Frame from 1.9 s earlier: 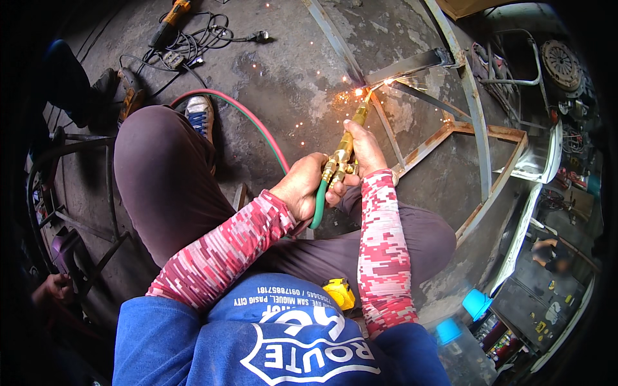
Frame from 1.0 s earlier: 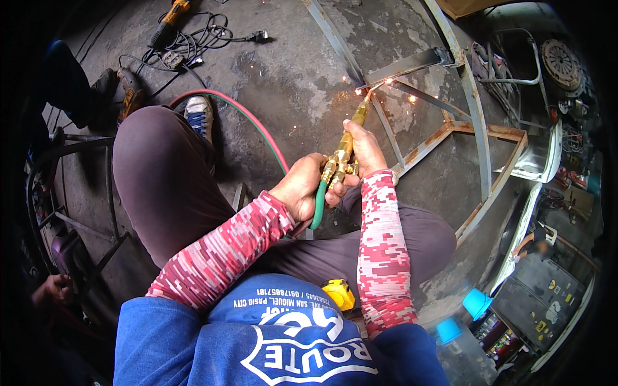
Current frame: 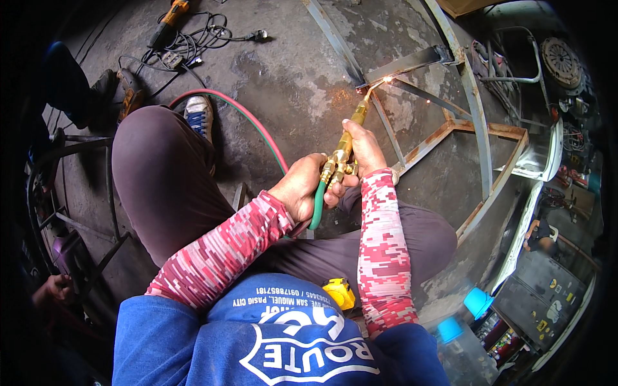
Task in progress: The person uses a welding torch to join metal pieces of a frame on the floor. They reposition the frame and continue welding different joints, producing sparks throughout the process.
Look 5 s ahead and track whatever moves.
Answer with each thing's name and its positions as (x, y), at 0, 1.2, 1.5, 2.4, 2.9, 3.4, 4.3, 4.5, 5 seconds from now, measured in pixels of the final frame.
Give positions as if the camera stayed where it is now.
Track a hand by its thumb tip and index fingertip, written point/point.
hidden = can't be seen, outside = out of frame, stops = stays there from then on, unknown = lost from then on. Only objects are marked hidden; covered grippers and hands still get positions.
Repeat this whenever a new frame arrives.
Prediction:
brass gas torch with hoses: (346, 142) (347, 141) (347, 141) (335, 140) (285, 116) (214, 102) (239, 72) (237, 72) (244, 67)
left hand: (323, 157)/(346, 167) (325, 158)/(348, 166) (326, 156)/(349, 165) (310, 156)/(332, 162) (241, 168)/(268, 169) (173, 179)/(204, 182) (232, 99)/(230, 91) (229, 95)/(229, 86) (234, 94)/(239, 83)
right hand: (346, 118)/(342, 132) (347, 116)/(343, 130) (347, 116)/(343, 130) (335, 115)/(330, 133) (275, 106)/(269, 121) (195, 115)/(197, 131) (162, 127)/(186, 114) (165, 127)/(188, 115) (150, 123)/(175, 112)

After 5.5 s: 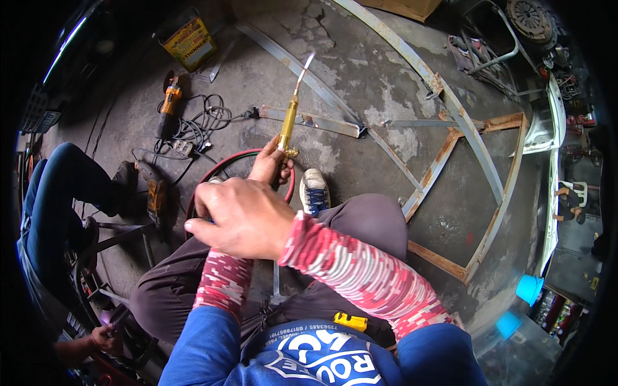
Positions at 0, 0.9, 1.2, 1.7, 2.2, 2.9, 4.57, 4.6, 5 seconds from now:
brass gas torch with hoses: (289, 124) (312, 145) (310, 121) (331, 137) (338, 125) (339, 116) (144, 135) (146, 135) (154, 134)
black power cord with plug: (249, 114) (249, 114) (249, 114) (249, 114) (249, 114) (249, 114) (253, 115) (254, 116) (216, 106)
left hand: (280, 150)/(279, 138) (290, 178)/(301, 148) (288, 142)/(297, 126) (308, 146)/(317, 133) (315, 137)/(323, 129) (314, 124)/(322, 115) (134, 186)/(128, 183) (135, 186)/(129, 183) (138, 189)/(140, 183)
right hand: (193, 222)/(213, 210) (258, 213)/(273, 207) (230, 194)/(247, 185) (216, 171)/(232, 163) (211, 155)/(225, 153) (199, 123)/(216, 133) (232, 131)/(240, 116) (232, 130)/(239, 118) (203, 142)/(209, 135)

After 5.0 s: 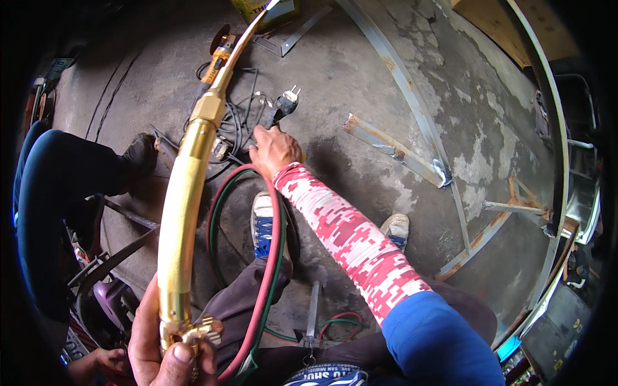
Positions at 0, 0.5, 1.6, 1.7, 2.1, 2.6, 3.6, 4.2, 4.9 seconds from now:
brass gas torch with hoses: (185, 188) (201, 181) (237, 203) (221, 222) (309, 385) (527, 355) (506, 329) (494, 354) (494, 350)
black power cord with plug: (285, 104) (305, 76) (331, 101) stops
left hand: (186, 348)/(168, 283) (201, 348)/(177, 278) (239, 372)/(190, 288) (227, 370)/(182, 294) outside outside/(448, 369) (411, 376)/(418, 360) outside outside
right hand: (254, 146)/(264, 137) (282, 119)/(282, 97) (413, 201)/(415, 193) (414, 243)/(415, 231) outside/(366, 361) (523, 367)/(491, 353) (510, 334)/(486, 336) (501, 371)/(473, 364) (504, 351)/(475, 344)

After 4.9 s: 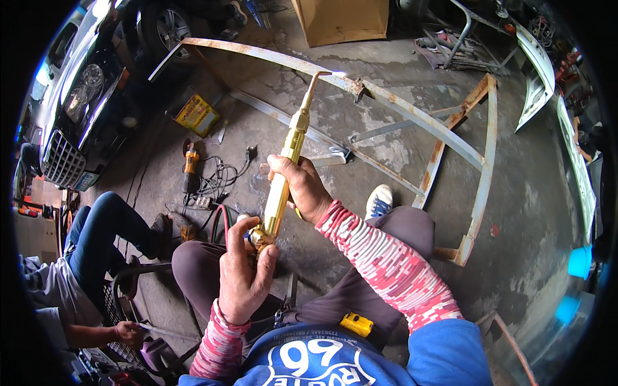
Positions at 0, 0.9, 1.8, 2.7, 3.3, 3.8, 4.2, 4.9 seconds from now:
brass gas torch with hoses: (287, 166) (299, 162) (300, 163) stops
left hand: (269, 244)/(257, 224) (285, 238)/(265, 219) (284, 238)/(268, 219) (282, 239)/(272, 216) (280, 237)/(275, 216) (294, 242)/(273, 218) (291, 240)/(275, 220) (283, 239)/(274, 215)
right hand: (273, 154)/(270, 172) (281, 160)/(281, 174) (281, 163)/(282, 175) (284, 162)/(281, 174) (284, 168)/(287, 182) stops

